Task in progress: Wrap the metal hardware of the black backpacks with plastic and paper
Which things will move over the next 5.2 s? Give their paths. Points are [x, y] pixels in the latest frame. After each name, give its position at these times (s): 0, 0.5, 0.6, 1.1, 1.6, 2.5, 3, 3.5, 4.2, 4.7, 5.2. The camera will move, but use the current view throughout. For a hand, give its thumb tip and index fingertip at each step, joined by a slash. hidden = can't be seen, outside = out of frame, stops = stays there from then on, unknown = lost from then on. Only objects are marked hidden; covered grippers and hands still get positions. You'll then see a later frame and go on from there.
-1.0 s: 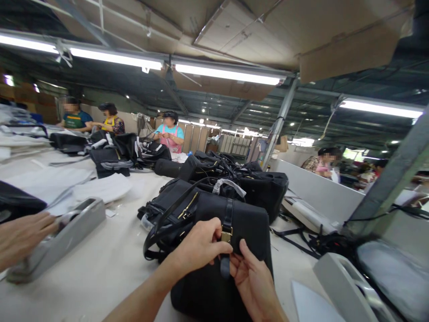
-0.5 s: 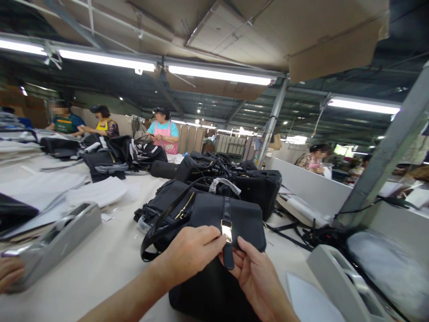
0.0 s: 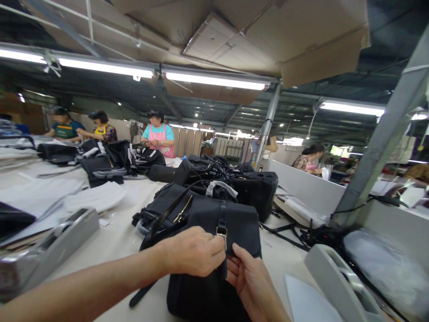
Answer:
left hand: [221, 254]/[214, 257] [219, 243]/[217, 248] [215, 242]/[216, 248] [199, 241]/[206, 246] [206, 252]/[213, 253] [206, 244]/[212, 256] [213, 244]/[206, 250] [219, 257]/[218, 259] [205, 256]/[212, 256] [216, 269]/[219, 275] [206, 253]/[212, 252]
right hand: [229, 241]/[223, 243] [228, 240]/[220, 240] [227, 238]/[219, 240] [222, 240]/[214, 245] [223, 242]/[214, 245] [220, 245]/[211, 254] [220, 248]/[209, 258] unknown

